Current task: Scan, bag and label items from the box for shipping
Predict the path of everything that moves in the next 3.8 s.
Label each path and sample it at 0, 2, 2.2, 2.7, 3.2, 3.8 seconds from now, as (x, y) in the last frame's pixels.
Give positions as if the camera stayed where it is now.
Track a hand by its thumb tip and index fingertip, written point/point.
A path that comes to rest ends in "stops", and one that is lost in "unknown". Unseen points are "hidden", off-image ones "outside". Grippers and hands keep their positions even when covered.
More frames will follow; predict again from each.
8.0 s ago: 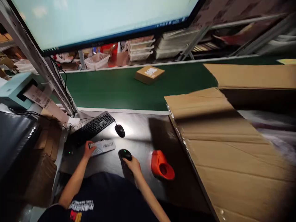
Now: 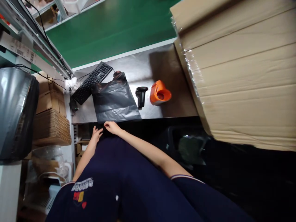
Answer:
dark gray poly mailer bag: (116, 101) (116, 101) (116, 101) (116, 105) (113, 106) (112, 105)
left hand: (104, 128)/(98, 125) (87, 131)/(86, 125) (95, 128)/(97, 119) (97, 129)/(103, 121) (94, 122)/(96, 122) (93, 111)/(94, 115)

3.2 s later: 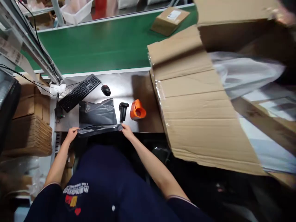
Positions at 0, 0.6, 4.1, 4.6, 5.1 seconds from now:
dark gray poly mailer bag: (98, 117) (97, 115) (111, 110) stops
white shipping label: (9, 51) (9, 51) hidden hidden (5, 37)
left hand: (78, 130)/(80, 130) (78, 118)/(79, 123) unknown
right hand: (119, 127)/(118, 129) (115, 115)/(114, 119) unknown

